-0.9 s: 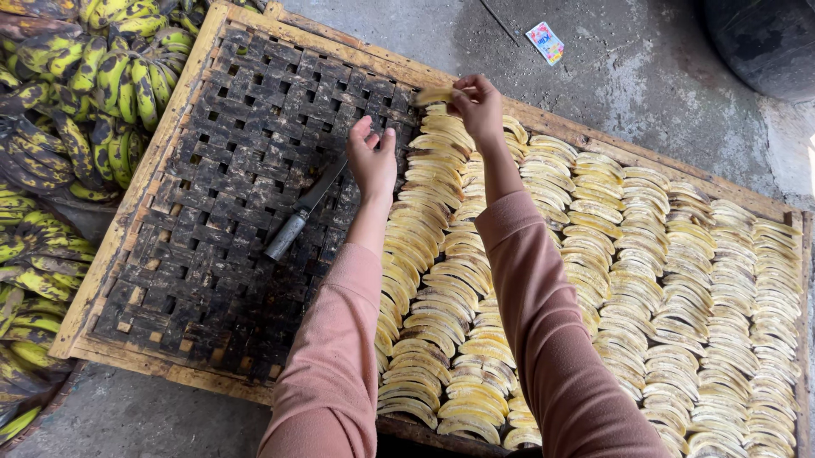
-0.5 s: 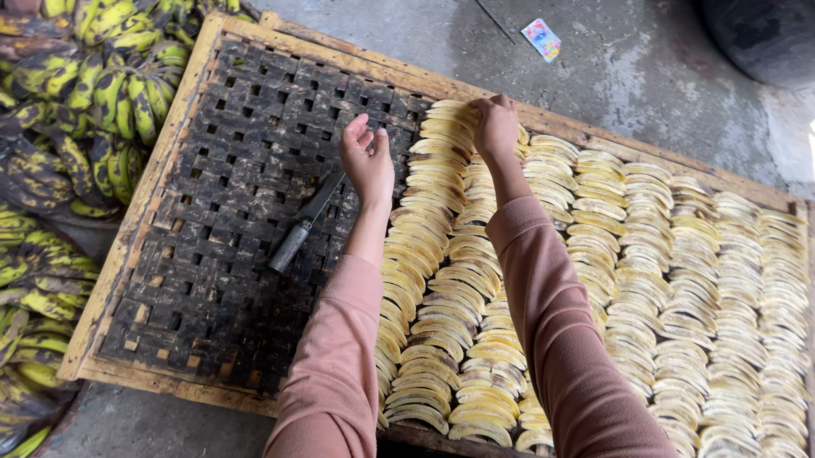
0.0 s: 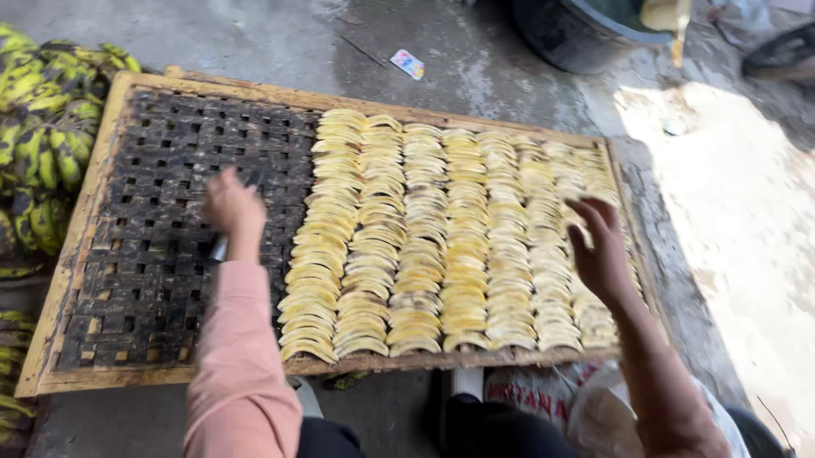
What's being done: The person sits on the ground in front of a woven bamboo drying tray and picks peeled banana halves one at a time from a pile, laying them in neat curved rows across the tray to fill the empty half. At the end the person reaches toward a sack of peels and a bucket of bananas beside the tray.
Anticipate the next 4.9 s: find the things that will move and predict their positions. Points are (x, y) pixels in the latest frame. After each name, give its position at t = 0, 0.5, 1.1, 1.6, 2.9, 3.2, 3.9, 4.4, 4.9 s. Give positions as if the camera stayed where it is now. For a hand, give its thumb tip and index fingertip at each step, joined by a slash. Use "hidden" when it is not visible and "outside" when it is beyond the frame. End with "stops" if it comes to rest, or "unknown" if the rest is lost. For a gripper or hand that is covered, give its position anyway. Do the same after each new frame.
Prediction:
knife with grey handle: (232, 226) (278, 184) outside outside hidden hidden hidden outside outside
bunch of green bananas: hidden hidden outside outside (674, 450) (663, 453) (678, 454) (678, 453) outside
left hand: (244, 191)/(234, 173) (274, 202)/(258, 202) outside (630, 370)/(633, 348) (667, 417)/(663, 392) (652, 421)/(646, 397) (683, 423)/(681, 401) (657, 394)/(655, 375) (644, 356)/(644, 339)
right hand: (572, 230)/(572, 205) outside outside outside outside outside outside outside outside

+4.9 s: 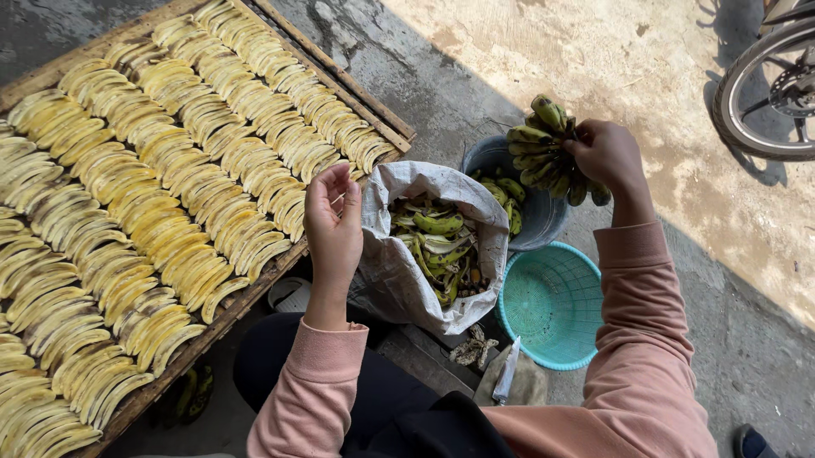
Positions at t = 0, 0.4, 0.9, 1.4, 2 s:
bunch of green bananas: (553, 155) (369, 184) outside outside outside
left hand: (357, 183)/(349, 167) (161, 258)/(140, 236) outside outside outside
right hand: (567, 142)/(574, 134) (414, 133)/(413, 114) outside outside (444, 125)/(446, 110)

